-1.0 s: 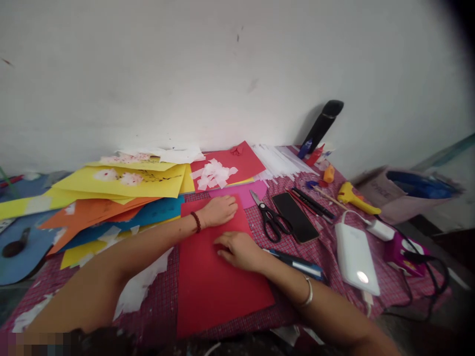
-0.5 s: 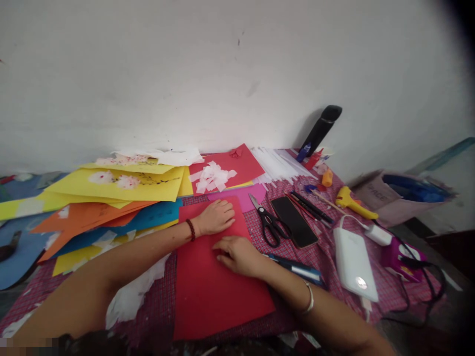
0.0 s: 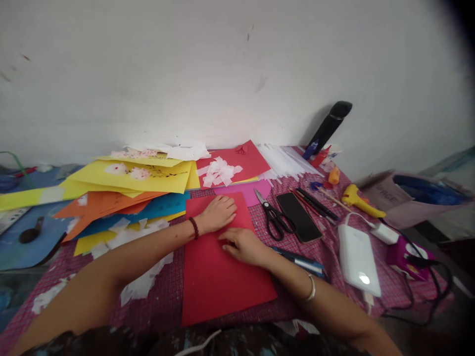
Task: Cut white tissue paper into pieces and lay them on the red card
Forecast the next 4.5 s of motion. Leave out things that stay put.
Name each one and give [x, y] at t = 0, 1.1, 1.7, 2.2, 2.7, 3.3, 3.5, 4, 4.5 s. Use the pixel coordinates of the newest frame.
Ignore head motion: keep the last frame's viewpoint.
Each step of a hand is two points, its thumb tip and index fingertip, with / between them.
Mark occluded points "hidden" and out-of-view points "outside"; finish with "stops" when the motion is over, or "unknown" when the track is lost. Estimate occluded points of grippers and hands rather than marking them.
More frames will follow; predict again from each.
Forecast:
left hand: [235, 215]/[233, 214] [235, 201]/[230, 201] [234, 209]/[231, 207] [232, 203]/[229, 204] [229, 201]/[227, 202] [218, 219]/[221, 219] [216, 264]/[222, 255] [197, 301]/[206, 293] [150, 315]/[161, 307]
right hand: [224, 248]/[217, 242] [224, 246]/[217, 242] [225, 246]/[217, 241] [223, 246]/[217, 241] [224, 246]/[217, 241] [229, 233]/[223, 230] [236, 221]/[234, 212] [223, 229]/[219, 223] [174, 238]/[168, 234]

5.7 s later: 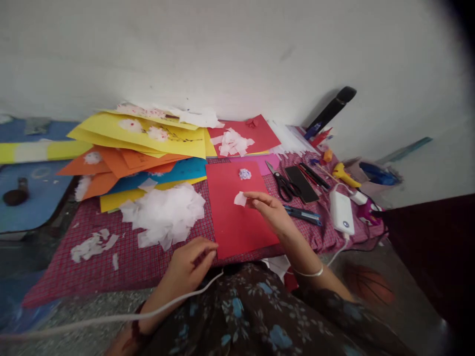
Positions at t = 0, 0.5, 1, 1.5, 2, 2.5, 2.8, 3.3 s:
small white tissue paper piece: [240, 199] [249, 198] [249, 186] [241, 186] [241, 187] [242, 189] [242, 190] hidden
left hand: [211, 251]/[217, 251] [249, 201]/[244, 203] [249, 182]/[243, 183] [243, 187]/[236, 185] [244, 188]/[237, 189] [248, 191]/[241, 189] [244, 190]/[239, 190] [189, 188]/[187, 188]
right hand: [251, 202]/[244, 196] [258, 200]/[253, 189] [250, 184]/[249, 189] [253, 179]/[249, 183] [248, 186]/[249, 188] [245, 188]/[246, 191] [245, 189]/[246, 191] [243, 196]/[241, 196]

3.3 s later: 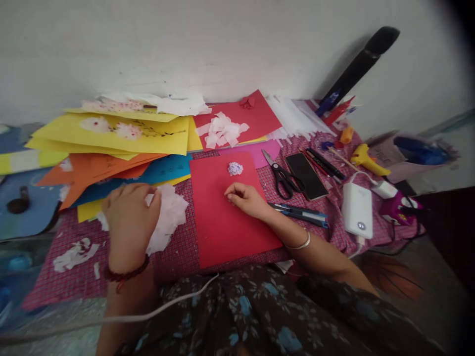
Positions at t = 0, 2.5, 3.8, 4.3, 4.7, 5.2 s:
yellow hot glue gun: [364, 159] hidden outside [337, 221] [308, 225] [307, 224]
left hand: [161, 194]/[159, 193] [246, 221]/[253, 210] [247, 218]/[252, 208] [248, 217]/[252, 208] [248, 215]/[253, 209] [239, 208]/[249, 207]

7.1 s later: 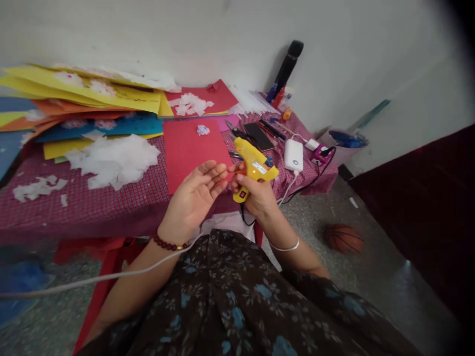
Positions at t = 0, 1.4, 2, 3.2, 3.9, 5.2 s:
yellow hot glue gun: [255, 163] [219, 186] [221, 198] [216, 192] [205, 206] [200, 211]
left hand: [210, 173]/[212, 164] [145, 213]/[181, 198] [168, 218]/[195, 202] [164, 223]/[192, 199] [198, 240]/[203, 237] [215, 230]/[210, 241]
right hand: [236, 174]/[241, 167] [198, 200]/[202, 195] [198, 213]/[206, 198] [191, 208]/[200, 191] [200, 234]/[188, 222] [210, 223]/[197, 217]

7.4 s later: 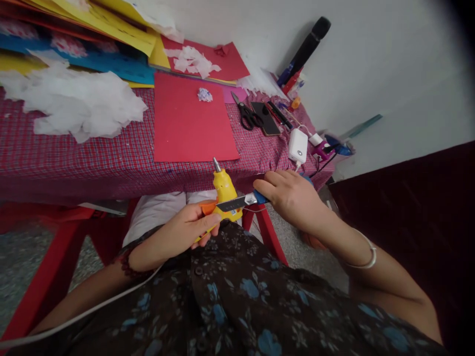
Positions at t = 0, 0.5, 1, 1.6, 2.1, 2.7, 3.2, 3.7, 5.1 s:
yellow hot glue gun: [227, 198] [231, 206] [228, 201] [227, 200] [234, 209] [235, 211] [236, 215] [240, 217] [226, 198]
blue and black utility knife: [258, 197] [260, 191] [258, 186] [248, 184] [276, 186] [264, 193] [257, 203] [268, 197] [283, 200]
left hand: [225, 215]/[219, 227] [227, 219]/[222, 232] [224, 217]/[218, 230] [226, 213]/[222, 225] [229, 221]/[227, 234] [230, 225]/[224, 239] [231, 226]/[223, 242] [234, 230]/[230, 242] [227, 214]/[223, 221]
right hand: [262, 186]/[260, 191] [263, 179]/[261, 186] [259, 174]/[257, 179] [246, 175]/[247, 179] [279, 177]/[271, 180] [269, 183]/[262, 188] [261, 190]/[257, 198] [270, 189]/[265, 194] [287, 184]/[271, 196]

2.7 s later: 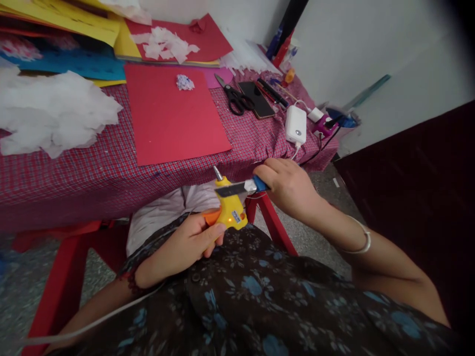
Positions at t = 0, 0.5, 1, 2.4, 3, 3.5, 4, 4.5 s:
yellow hot glue gun: [231, 208] [232, 211] [237, 213] [219, 195] stops
blue and black utility knife: [260, 184] [253, 195] [265, 188] [283, 187] [270, 180] [269, 185] [267, 186] [267, 193]
left hand: [227, 224]/[222, 238] [227, 224]/[221, 241] [231, 229]/[229, 241] [222, 212]/[220, 219] stops
right hand: [265, 172]/[259, 178] [257, 181]/[254, 189] [266, 179]/[262, 184] [286, 169]/[271, 185] [263, 177]/[266, 184] [270, 165]/[257, 175] [262, 164]/[256, 177] [264, 171]/[257, 184]

